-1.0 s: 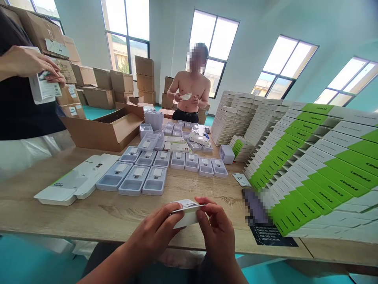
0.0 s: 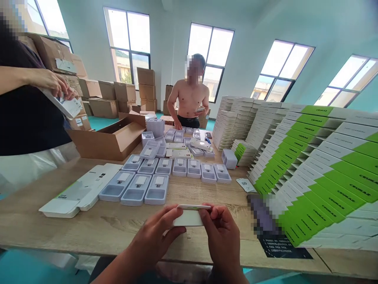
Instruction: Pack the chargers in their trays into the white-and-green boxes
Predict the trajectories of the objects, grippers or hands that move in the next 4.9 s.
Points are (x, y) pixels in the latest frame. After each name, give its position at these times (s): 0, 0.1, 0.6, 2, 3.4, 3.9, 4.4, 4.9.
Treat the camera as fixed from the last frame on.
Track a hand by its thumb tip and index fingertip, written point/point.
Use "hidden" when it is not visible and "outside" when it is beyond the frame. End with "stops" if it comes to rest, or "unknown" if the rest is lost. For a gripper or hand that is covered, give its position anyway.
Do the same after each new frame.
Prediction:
white-and-green charger box: (189, 216) (188, 217) (191, 214) (197, 189) (192, 180) (191, 182) (192, 186) (204, 201)
plastic tray with white charger: (222, 173) (222, 173) (222, 173) (222, 173) (222, 173) (234, 198) (215, 207) (206, 198)
left hand: (179, 227)/(181, 213) (180, 227)/(179, 211) (181, 227)/(178, 209) (193, 199)/(196, 189) (185, 191)/(187, 181) (184, 191)/(187, 180) (183, 192)/(188, 184) (195, 211)/(197, 197)
right hand: (203, 211)/(210, 221) (202, 215)/(208, 219) (198, 227)/(201, 211) (242, 185)/(245, 183) (216, 175)/(211, 174) (234, 206)/(239, 212) (226, 223)/(229, 222) (210, 214)/(226, 187)

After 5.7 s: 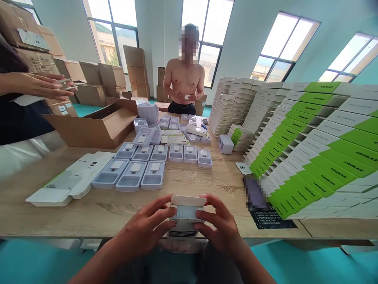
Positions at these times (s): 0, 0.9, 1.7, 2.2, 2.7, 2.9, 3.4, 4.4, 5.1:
white-and-green charger box: (186, 219) (185, 225) (198, 189) (239, 125) (241, 127) stops
white-and-green charger box: (72, 177) (72, 177) (72, 177) (72, 177) (72, 177) (72, 177) (80, 166) (183, 204) (185, 203)
left hand: (167, 220)/(177, 215) (173, 224)/(182, 217) (183, 185)/(196, 181) unknown
right hand: (198, 225)/(197, 216) (195, 231)/(195, 225) (213, 211)/(212, 185) (238, 125)/(242, 123) (210, 144)/(211, 139) (196, 183)/(196, 173) (187, 192)/(186, 194) (201, 193)/(193, 207) (201, 197)/(191, 203)

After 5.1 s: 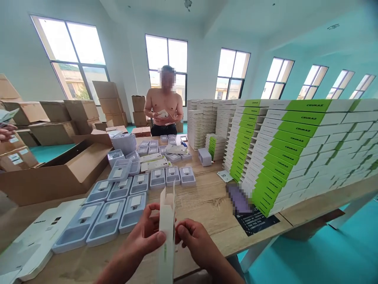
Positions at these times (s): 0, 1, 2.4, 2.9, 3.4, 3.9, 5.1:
white-and-green charger box: (167, 237) (181, 235) (137, 250) (129, 251) (120, 262) (117, 267) (147, 230)
left hand: (160, 233)/(165, 205) (166, 241)/(176, 232) (158, 252)/(167, 250) (156, 257)/(165, 251) (153, 258)/(160, 250) (154, 260)/(160, 250) (157, 237)/(155, 218)
right hand: (181, 223)/(175, 233) (179, 225)/(189, 245) (181, 232)/(181, 245) (181, 233)/(185, 236) (178, 241)/(174, 239) (178, 239)/(176, 238) (182, 226)/(186, 205)

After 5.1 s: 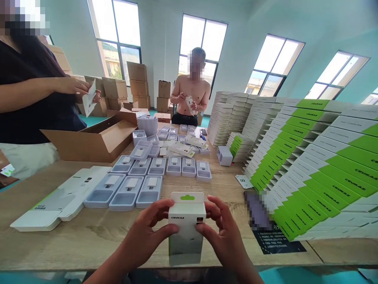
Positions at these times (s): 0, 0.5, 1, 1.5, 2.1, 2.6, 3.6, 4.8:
white-and-green charger box: (187, 229) (185, 191) (182, 187) (183, 183) (187, 186) (185, 185) (187, 190) (189, 240)
plastic tray with white charger: (204, 170) (204, 170) (204, 170) (204, 170) (204, 170) (204, 170) (206, 204) (194, 214)
small white instruction leaflet: (244, 181) (244, 181) (237, 176) (212, 183) (200, 194) hidden hidden hidden
left hand: (173, 224)/(173, 204) (184, 194)/(186, 184) (184, 188)/(182, 182) (181, 187)/(179, 181) (180, 191)/(181, 183) (178, 191)/(180, 181) (178, 196)/(182, 185) (181, 255)/(186, 227)
right hand: (200, 222)/(205, 201) (227, 178)/(229, 178) (237, 170)/(239, 172) (216, 184)/(214, 183) (212, 198)/(204, 192) (205, 176)/(203, 172) (210, 219)/(215, 213) (203, 238)/(205, 212)

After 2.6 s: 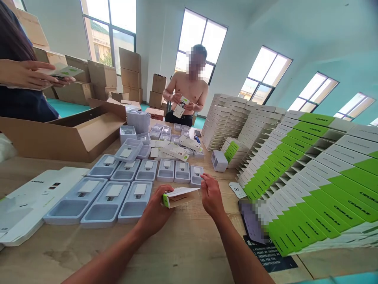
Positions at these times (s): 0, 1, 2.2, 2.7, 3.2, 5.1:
white-and-green charger box: (180, 196) (182, 203) outside outside (182, 253) hidden
plastic tray with white charger: (197, 174) (204, 222) (193, 240) (183, 262) (183, 236) hidden
left hand: (171, 204)/(174, 192) (171, 209)/(177, 197) outside/(182, 257) outside/(179, 260) (180, 275)/(156, 231) unknown
right hand: (202, 185)/(199, 180) (211, 246)/(219, 238) outside/(213, 249) outside/(193, 272) (201, 271)/(210, 251) unknown

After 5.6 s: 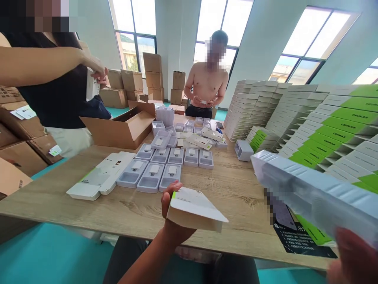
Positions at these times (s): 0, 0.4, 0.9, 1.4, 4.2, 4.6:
white-and-green charger box: hidden hidden (208, 204) (207, 197) (199, 179) (192, 178)
plastic tray with white charger: hidden (226, 198) (227, 199) (227, 199) (227, 199) (223, 207)

